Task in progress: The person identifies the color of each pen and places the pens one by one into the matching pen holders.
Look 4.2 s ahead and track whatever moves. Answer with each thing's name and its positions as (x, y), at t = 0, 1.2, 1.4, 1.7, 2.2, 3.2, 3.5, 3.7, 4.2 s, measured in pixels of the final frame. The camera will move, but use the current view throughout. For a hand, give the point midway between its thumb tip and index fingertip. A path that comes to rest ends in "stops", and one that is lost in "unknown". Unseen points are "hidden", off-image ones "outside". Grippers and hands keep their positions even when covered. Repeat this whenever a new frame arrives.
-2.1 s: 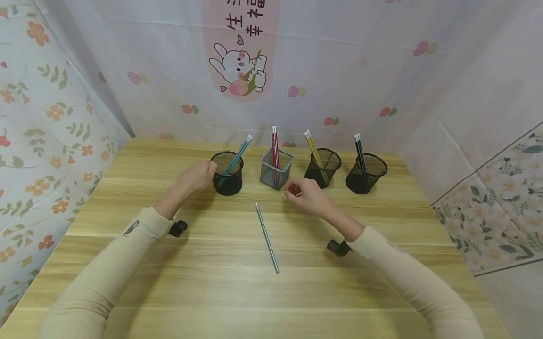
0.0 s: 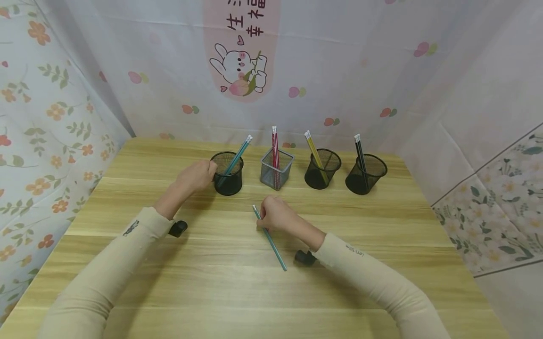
teal pencil: (270, 238) (277, 230) (276, 225) (275, 219) (275, 208) (273, 184) (269, 178) (268, 173) (267, 160)
right hand: (265, 223) (270, 214) (272, 209) (271, 203) (272, 192) (274, 169) (273, 164) (274, 159) (276, 150)

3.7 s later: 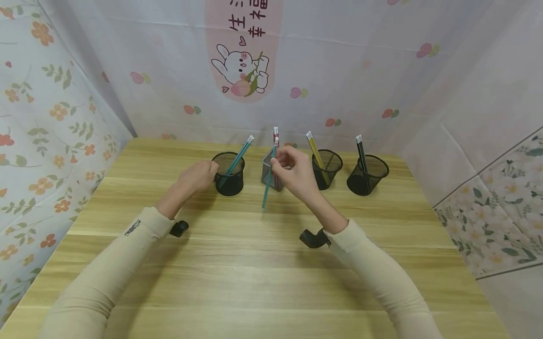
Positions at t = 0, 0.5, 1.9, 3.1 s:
teal pencil: (270, 173) (269, 160) (256, 145) (237, 160)
right hand: (275, 160) (278, 150) (266, 133) (248, 151)

